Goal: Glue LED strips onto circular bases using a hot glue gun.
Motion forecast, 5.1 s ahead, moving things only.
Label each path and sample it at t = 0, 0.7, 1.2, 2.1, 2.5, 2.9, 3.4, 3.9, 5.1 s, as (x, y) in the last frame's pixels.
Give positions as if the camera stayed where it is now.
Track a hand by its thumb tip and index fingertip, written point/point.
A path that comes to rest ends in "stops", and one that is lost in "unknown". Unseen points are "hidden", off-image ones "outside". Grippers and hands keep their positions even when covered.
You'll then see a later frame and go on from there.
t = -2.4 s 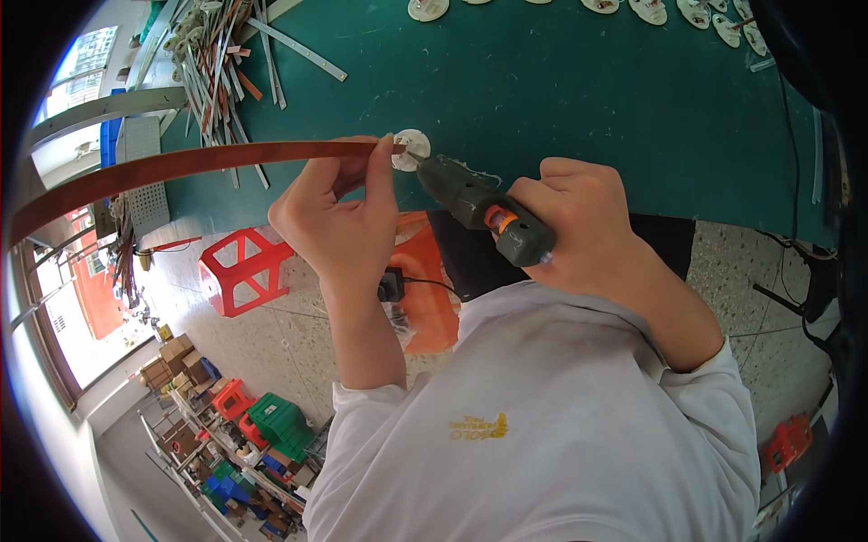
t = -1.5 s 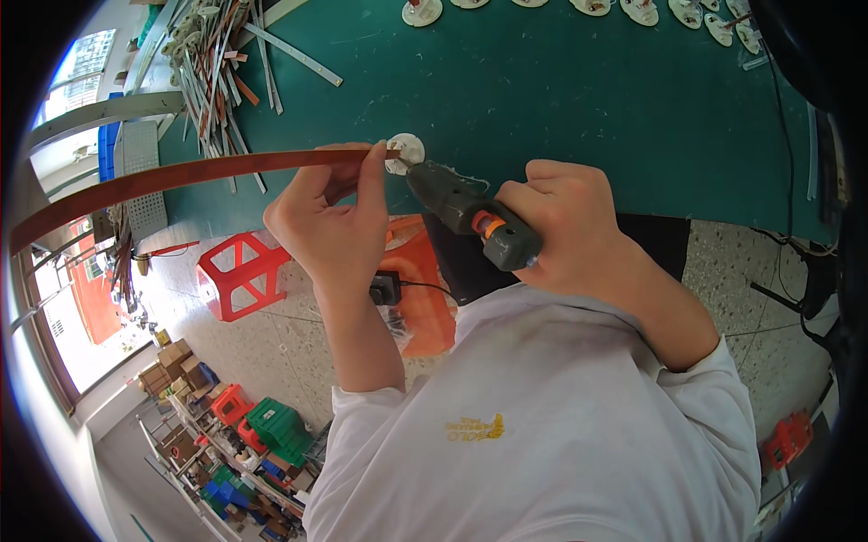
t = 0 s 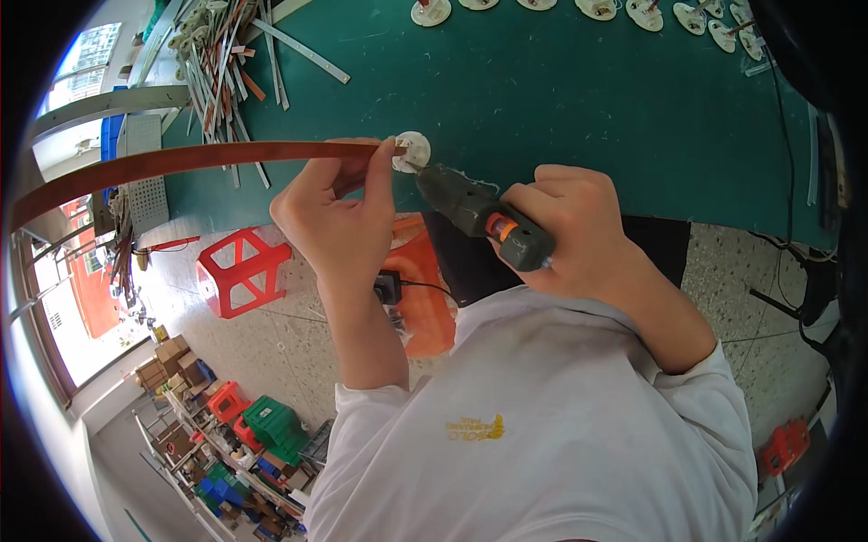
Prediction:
dark hot glue gun: (480, 213) (480, 204) (479, 198) (475, 202) (477, 201) (479, 204) (629, 109) (658, 111) (636, 134)
copper-backed LED strip on round base: (231, 153) (224, 154) (219, 154) (211, 155) (211, 153) (214, 153) (195, 154) (227, 117) hidden
right hand: (509, 238)/(516, 219) (503, 229)/(504, 202) (503, 224)/(512, 207) (506, 227)/(519, 214) (509, 229)/(517, 215) (510, 231)/(524, 219) (622, 151)/(627, 130) (654, 151)/(646, 139) (639, 170)/(642, 158)

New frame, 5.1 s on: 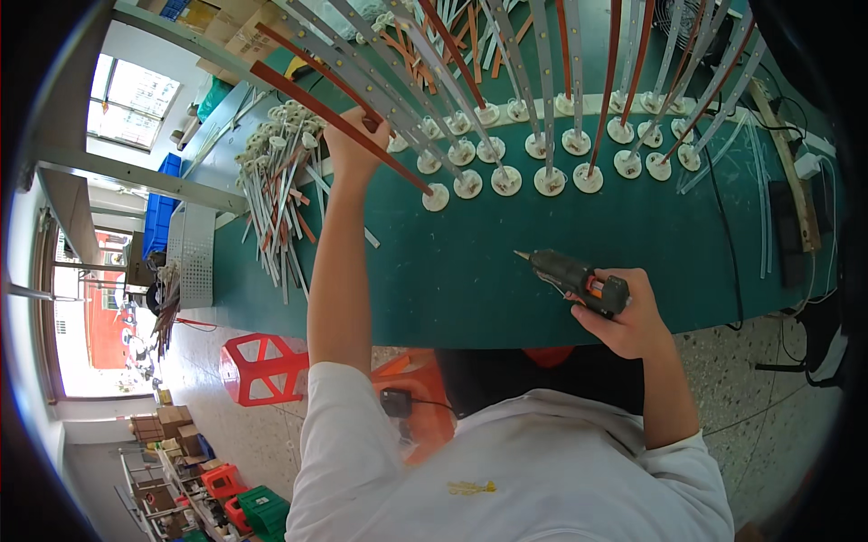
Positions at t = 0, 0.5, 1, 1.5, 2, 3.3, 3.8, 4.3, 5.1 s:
dark hot glue gun: (576, 280) (577, 274) (582, 272) (584, 272) (580, 270) (469, 286) (466, 293) (452, 314) (448, 315)
copper-backed LED strip on round base: (334, 77) (317, 84) (317, 84) (317, 84) hidden hidden hidden hidden hidden
copper-backed LED strip on round base: hidden hidden hidden hidden (310, 223) (320, 236) (350, 243) (326, 242) (316, 239)
left hand: (383, 124)/(379, 125) (368, 127)/(354, 135) (282, 169)/(284, 159) (290, 177)/(291, 174) (330, 250)/(329, 234) (395, 267)/(392, 260) stops
right hand: (577, 308)/(582, 297) (578, 310)/(584, 297) (579, 304)/(582, 291) (581, 304)/(582, 292) (580, 303)/(582, 291) (474, 320)/(482, 312) (473, 322)/(483, 311) (473, 333)/(479, 323) (472, 333)/(479, 325)

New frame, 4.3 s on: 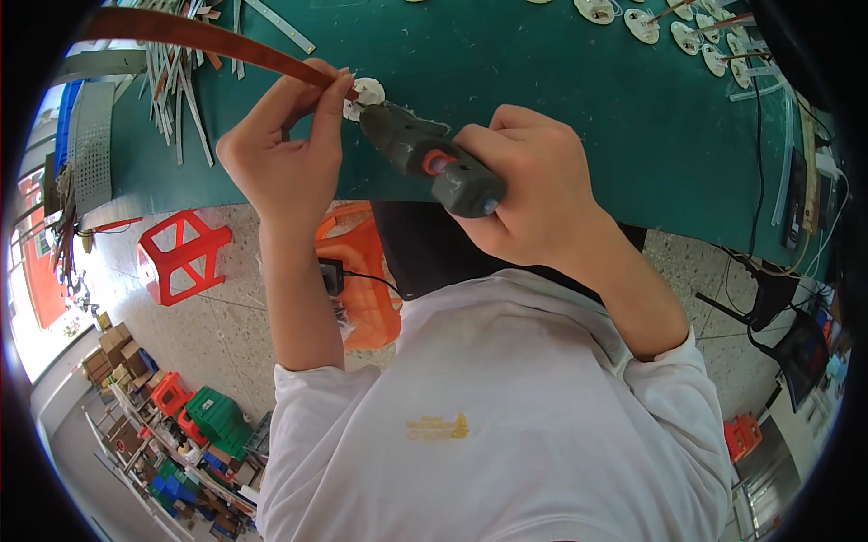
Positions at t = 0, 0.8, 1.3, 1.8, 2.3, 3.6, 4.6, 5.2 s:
dark hot glue gun: (427, 153) (420, 155) (429, 145) (430, 149) (418, 158) (452, 133) (450, 127) (434, 151)
copper-backed LED strip on round base: (231, 45) (216, 43) (224, 36) (228, 34) (224, 32) (199, 42) (304, 57) (308, 62)
left hand: (336, 79)/(330, 66) (336, 82)/(334, 69) (336, 82)/(336, 66) (338, 79)/(334, 67) (339, 80)/(335, 67) (323, 94)/(328, 67) (342, 83)/(334, 71) (342, 83)/(335, 73)
right hand: (458, 185)/(469, 170) (456, 184)/(470, 173) (458, 184)/(472, 169) (462, 187)/(476, 173) (451, 190)/(474, 178) (484, 181)/(495, 173) (469, 167)/(486, 164) (458, 187)/(474, 175)

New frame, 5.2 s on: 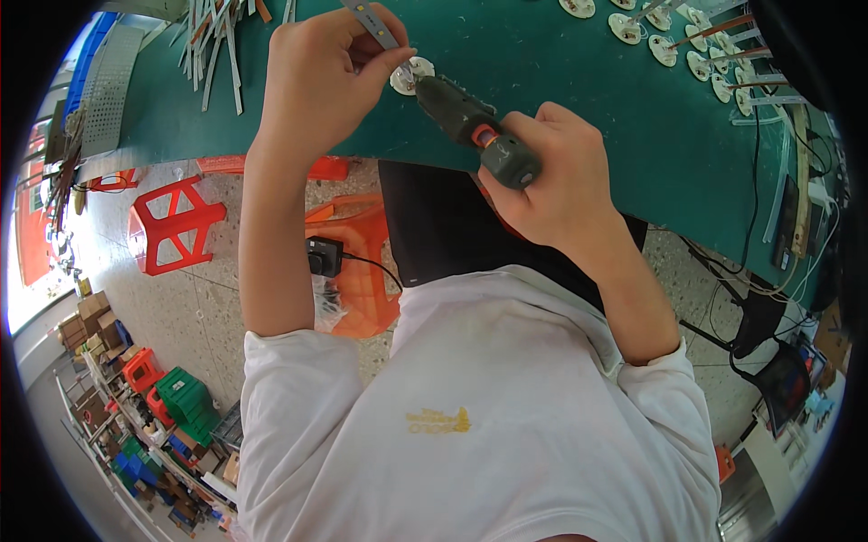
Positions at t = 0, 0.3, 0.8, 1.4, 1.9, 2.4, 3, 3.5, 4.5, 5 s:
copper-backed LED strip on round base: (373, 23) (377, 25) (378, 24) (377, 22) (362, 13) (346, 4) outside outside outside outside
right hand: (492, 162)/(509, 153) (491, 160)/(510, 151) (492, 163)/(509, 155) (489, 161)/(509, 154) (491, 159)/(510, 154) (491, 167)/(507, 149) (492, 164)/(496, 141) (490, 161)/(509, 156) (483, 167)/(502, 159) (487, 170)/(507, 165)

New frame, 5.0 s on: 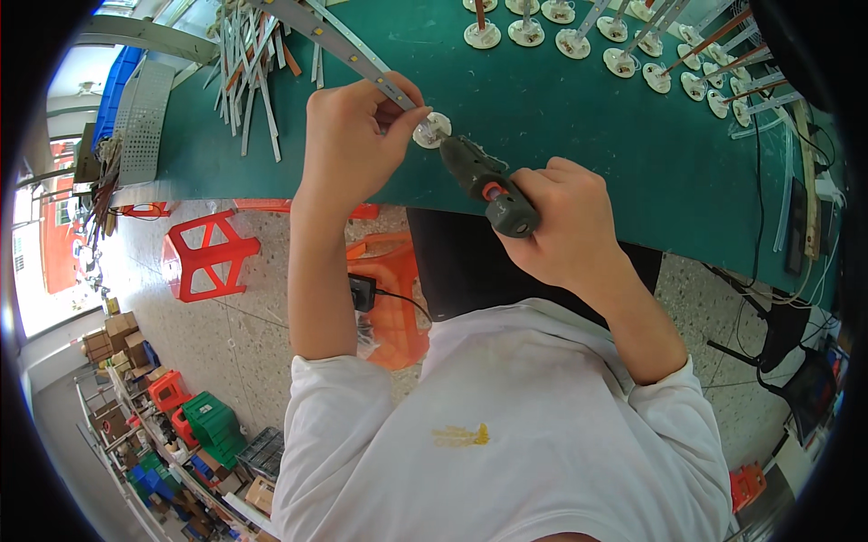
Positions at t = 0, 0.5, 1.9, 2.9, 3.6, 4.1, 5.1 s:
dark hot glue gun: (486, 180) (513, 169) (699, 162) (692, 161) (687, 158) (688, 156) (682, 145)
copper-backed LED strip on round base: (336, 43) outside outside stops
left hand: (421, 109)/(413, 102) (422, 100)/(416, 93) (410, 37)/(392, 46) (415, 29)/(411, 14) (260, 27)/(277, 7) (277, 37)/(298, 20) (253, 66)/(257, 49)
right hand: (504, 213)/(521, 208) (544, 209)/(556, 192) (681, 194)/(677, 165) (675, 190)/(673, 167) (669, 190)/(667, 165) (669, 185)/(668, 164) (666, 168)/(660, 151)

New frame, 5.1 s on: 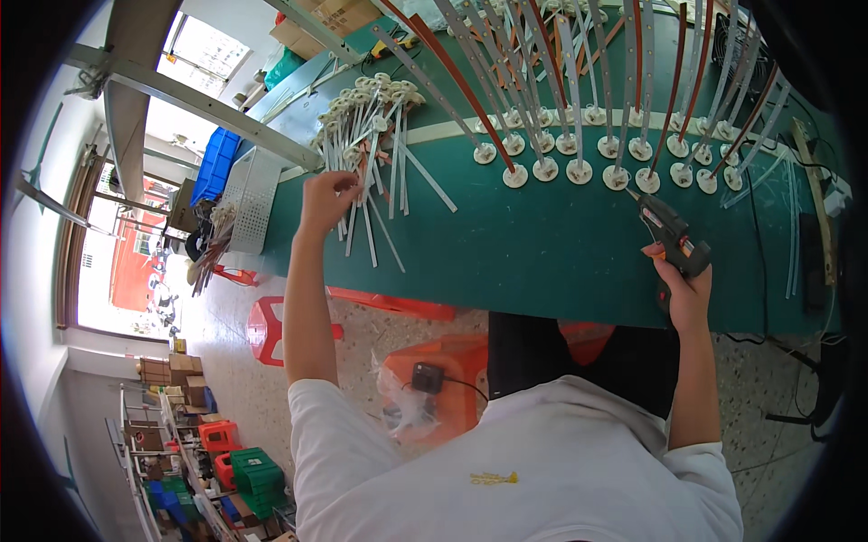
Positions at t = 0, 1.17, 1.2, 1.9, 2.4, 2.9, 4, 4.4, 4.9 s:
dark hot glue gun: (671, 234) (669, 241) (668, 239) (673, 253) (614, 315) (612, 305) (589, 330) stops
white LED strip on round base: (369, 196) (400, 251) (413, 254) (434, 253) (517, 236) (536, 265) (538, 284) stops
left hand: (353, 189)/(354, 175) (455, 245)/(460, 234) (470, 251)/(475, 240) (526, 272)/(528, 266) (538, 269)/(538, 264) stops
right hand: (660, 258)/(653, 245) (654, 275)/(647, 260) (654, 274)/(647, 259) (652, 284)/(652, 273) (612, 341)/(611, 332) (601, 333)/(613, 328) (586, 354)/(597, 343) stops

